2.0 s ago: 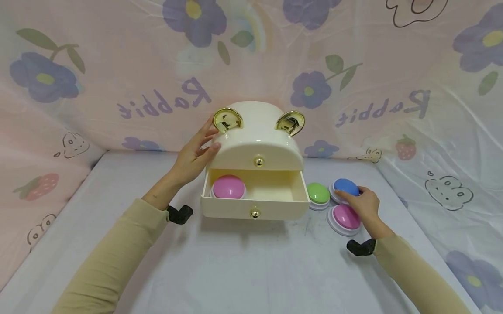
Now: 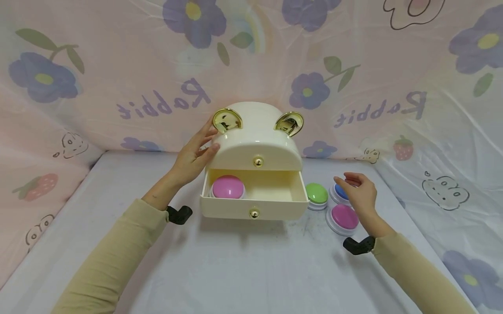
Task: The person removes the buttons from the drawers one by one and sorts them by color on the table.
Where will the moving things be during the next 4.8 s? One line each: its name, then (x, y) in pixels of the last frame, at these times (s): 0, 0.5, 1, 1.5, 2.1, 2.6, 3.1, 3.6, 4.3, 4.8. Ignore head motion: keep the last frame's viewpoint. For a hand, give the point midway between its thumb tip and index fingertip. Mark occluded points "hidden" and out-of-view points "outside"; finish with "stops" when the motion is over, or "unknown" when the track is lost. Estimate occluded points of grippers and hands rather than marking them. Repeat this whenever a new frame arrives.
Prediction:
right hand: (345, 176) (334, 170) (324, 165) (310, 164) (292, 172) (274, 176) (261, 180) (249, 183) (229, 186) (228, 188)

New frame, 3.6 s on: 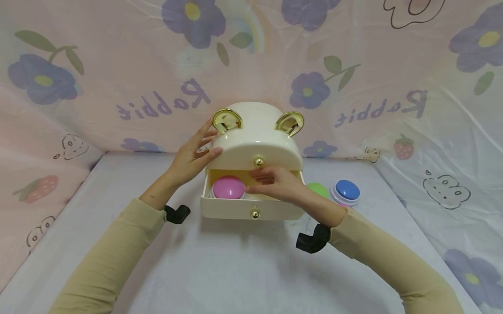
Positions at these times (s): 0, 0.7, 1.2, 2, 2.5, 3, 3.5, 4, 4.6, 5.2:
pink push button: (228, 188) (228, 188) (228, 188) (228, 189) (230, 189) (235, 187) (234, 187) (234, 189) (239, 189) (243, 189)
right hand: (250, 183) (230, 186) (229, 189) (231, 191) (234, 192) (239, 189) (237, 181) (239, 186) (241, 188) (245, 188)

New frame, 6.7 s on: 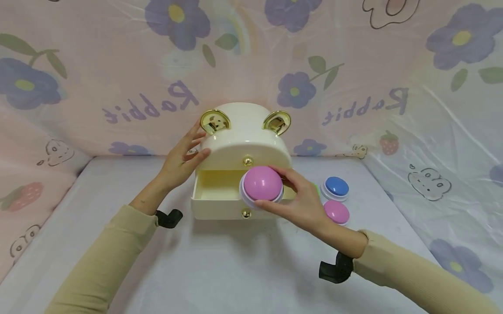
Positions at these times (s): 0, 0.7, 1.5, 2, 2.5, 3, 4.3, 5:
pink push button: (262, 186) (290, 181) (318, 174) (323, 178) (319, 189) (315, 199) (305, 215) (305, 217)
right hand: (265, 186) (295, 182) (323, 173) (329, 178) (325, 189) (321, 197) (309, 217) (308, 204)

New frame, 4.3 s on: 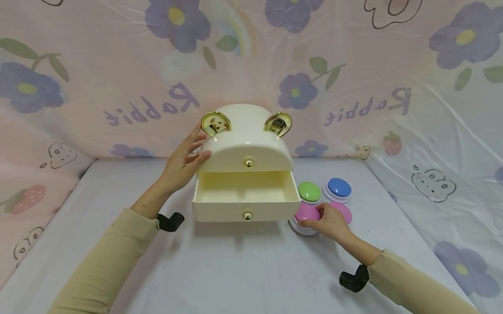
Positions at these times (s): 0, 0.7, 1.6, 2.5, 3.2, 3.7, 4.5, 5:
right hand: (311, 219) (310, 205) (318, 185) (304, 193) (276, 210) (258, 224) (249, 222) (250, 219)

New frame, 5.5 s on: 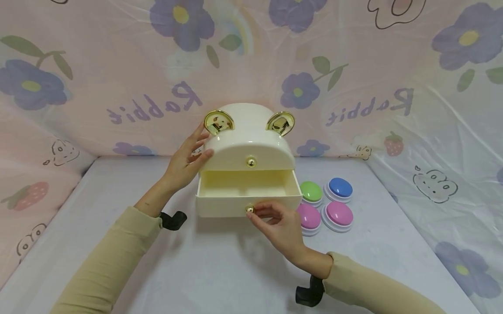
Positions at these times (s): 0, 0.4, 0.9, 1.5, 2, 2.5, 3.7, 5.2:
cream rectangular drawer with gold knob: (249, 197) (249, 194) (249, 190) (248, 185) stops
right hand: (253, 215) (253, 211) (252, 203) (250, 193) (250, 188) (250, 186) (250, 188) (247, 204)

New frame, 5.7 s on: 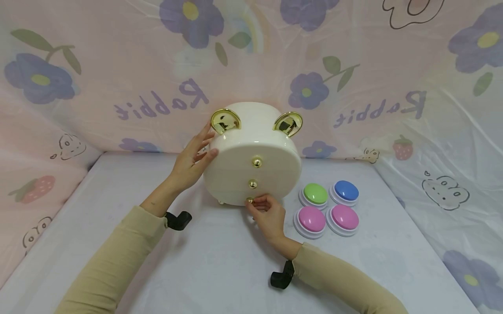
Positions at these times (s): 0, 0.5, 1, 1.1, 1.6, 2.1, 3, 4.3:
cream curved drawer with gold knob: (250, 200) (250, 202) (251, 211) (251, 214) stops
right hand: (252, 205) (252, 210) (254, 223) (254, 226) (256, 229) (265, 227) (274, 205) (267, 210)

